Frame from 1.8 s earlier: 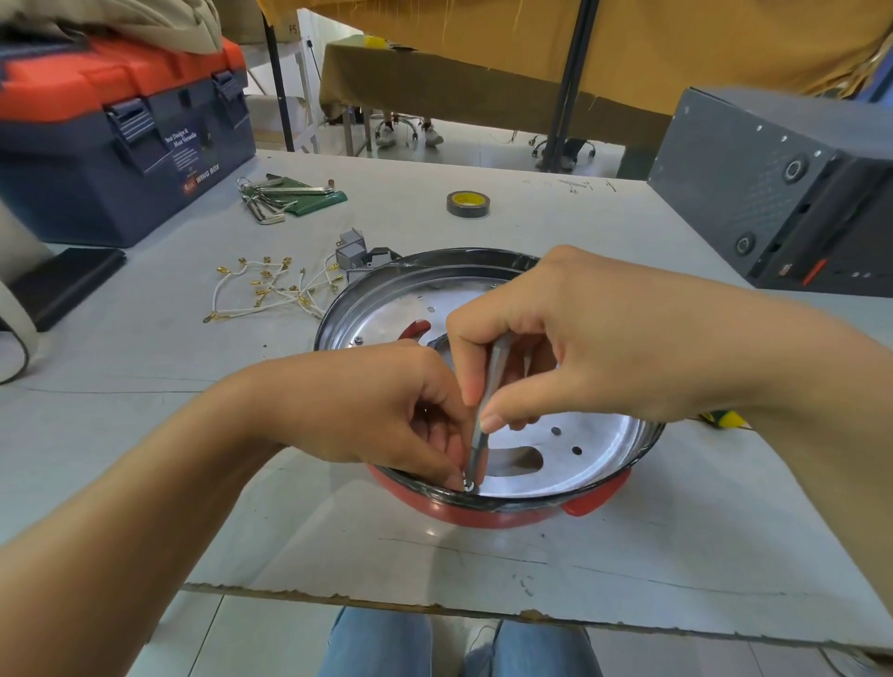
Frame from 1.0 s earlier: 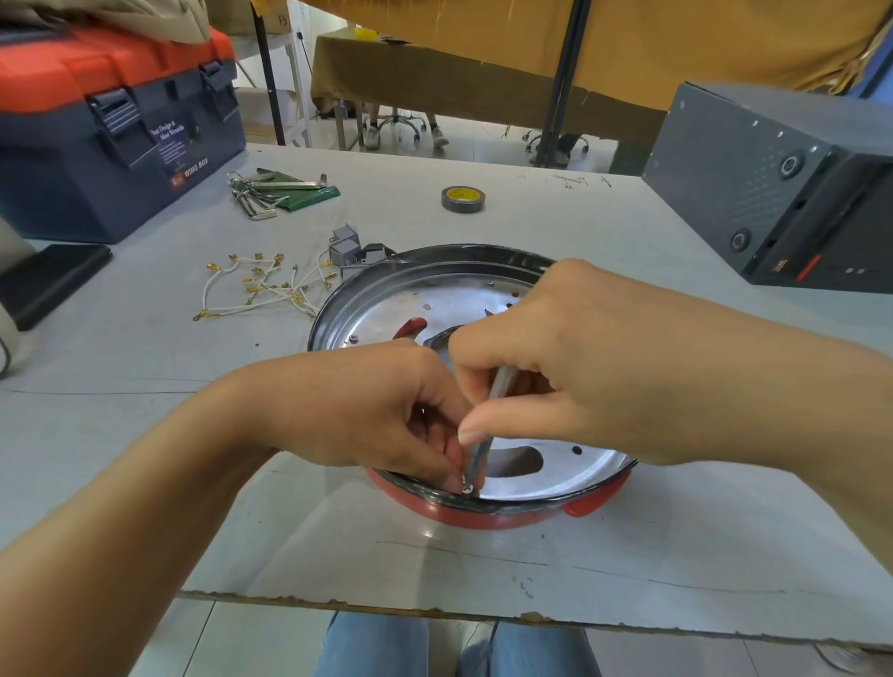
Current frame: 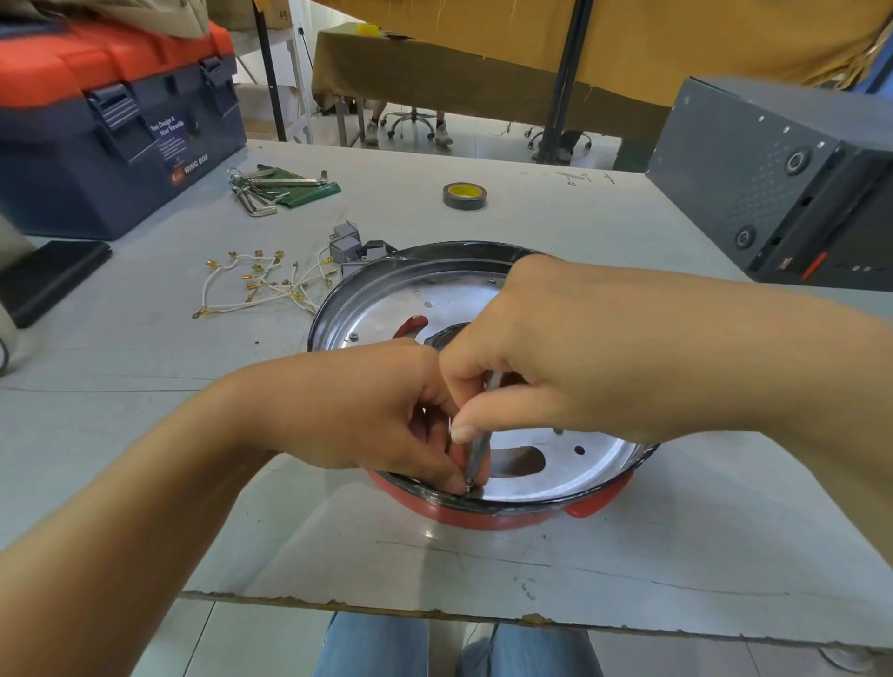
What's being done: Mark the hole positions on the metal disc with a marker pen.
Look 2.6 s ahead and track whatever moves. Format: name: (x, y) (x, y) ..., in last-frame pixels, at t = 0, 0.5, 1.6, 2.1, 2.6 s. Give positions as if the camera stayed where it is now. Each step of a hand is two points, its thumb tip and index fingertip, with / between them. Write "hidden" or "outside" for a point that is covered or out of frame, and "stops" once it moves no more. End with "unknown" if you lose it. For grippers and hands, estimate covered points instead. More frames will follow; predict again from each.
left hand: (472, 484)/(487, 476) (468, 479)/(488, 485) (468, 471)/(478, 480) (470, 470)/(469, 478) (466, 472)/(465, 475)
right hand: (412, 405)/(507, 382) (458, 430)/(471, 416) (439, 405)/(474, 405) (416, 411)/(503, 394) (415, 414)/(503, 396)

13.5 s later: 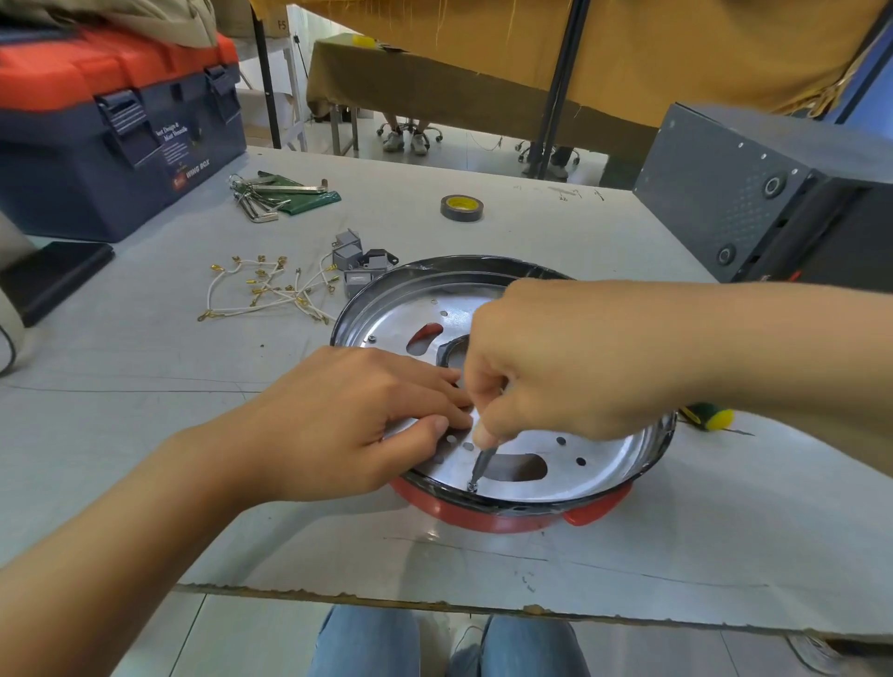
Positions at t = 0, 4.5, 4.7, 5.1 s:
left hand: (441, 414)/(465, 440) (440, 418)/(444, 449) (441, 415)/(470, 439) (440, 410)/(476, 427)

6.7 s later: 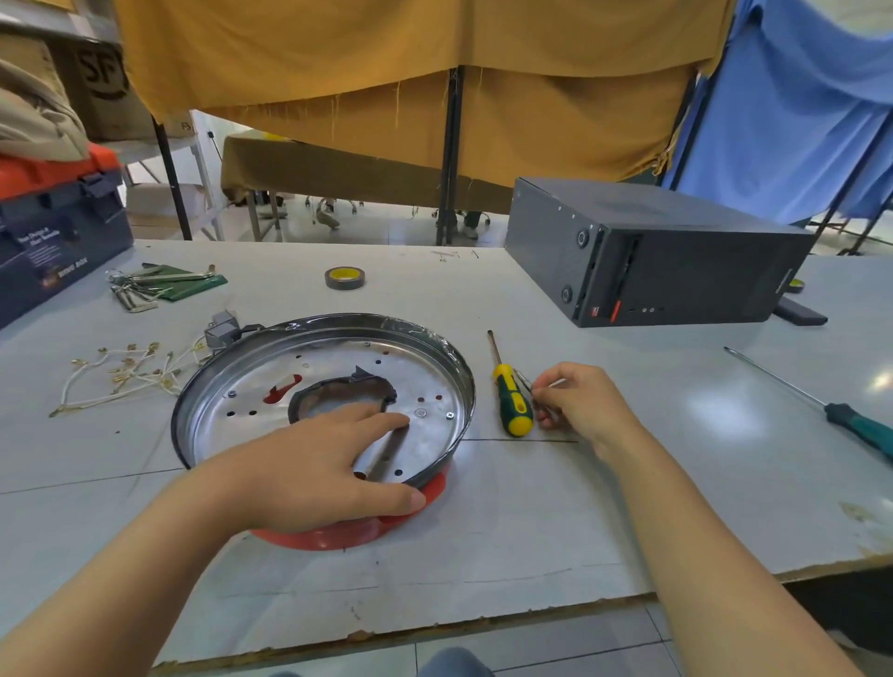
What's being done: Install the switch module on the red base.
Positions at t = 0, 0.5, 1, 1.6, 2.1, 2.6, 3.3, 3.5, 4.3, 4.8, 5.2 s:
thin metal screwdriver shaft: (527, 391) (536, 411) hidden hidden hidden hidden hidden hidden hidden hidden hidden
red round base with metal disc: (325, 422) (325, 421) (326, 418) (337, 373) (370, 430) (367, 453) (375, 398) (388, 399) (381, 404) (358, 388) (356, 389)
gray square switch module: (205, 356) (205, 356) (205, 356) (205, 356) (205, 356) (205, 356) (205, 356) (205, 356) (205, 356) (207, 343) (208, 333)
left hand: (426, 495)/(419, 406) (420, 497)/(420, 405) (422, 475)/(417, 396) (175, 306)/(225, 316) (200, 346)/(261, 350) (247, 358)/(281, 360) (263, 347)/(271, 345) (294, 349)/(291, 355) (282, 371)/(289, 352) (238, 361)/(240, 331) (237, 333)/(235, 312)
right hand: (537, 395)/(534, 395) (537, 395)/(529, 383) (514, 364)/(505, 350) (454, 328)/(467, 285) (466, 352)/(436, 316) (441, 365)/(429, 341) (462, 369)/(458, 354) (481, 355)/(480, 360) (365, 448)/(377, 441) (341, 427)/(360, 429) (337, 423)/(353, 431)

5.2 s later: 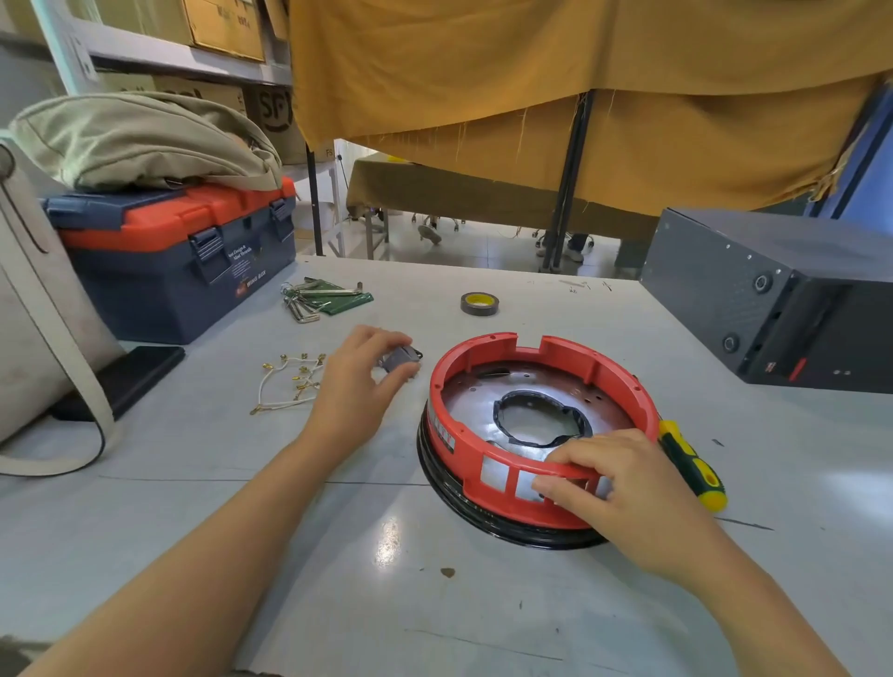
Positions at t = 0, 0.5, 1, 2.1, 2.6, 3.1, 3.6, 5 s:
gray square switch module: (395, 360) (436, 411) (464, 448) (496, 486) (495, 479) (496, 475) (508, 477) (510, 473)
left hand: (411, 361)/(411, 340) (460, 429)/(459, 378) (481, 459)/(487, 409) (478, 493)/(482, 485) (490, 488)/(484, 477) (487, 477)/(483, 467) (506, 483)/(503, 443) (510, 474)/(502, 445)
right hand: (528, 474)/(533, 481) (531, 481)/(532, 471) (516, 463)/(514, 440) (495, 491)/(496, 472) (493, 481)/(497, 470) (489, 477)/(506, 440) (506, 487)/(522, 463) (508, 475)/(536, 459)

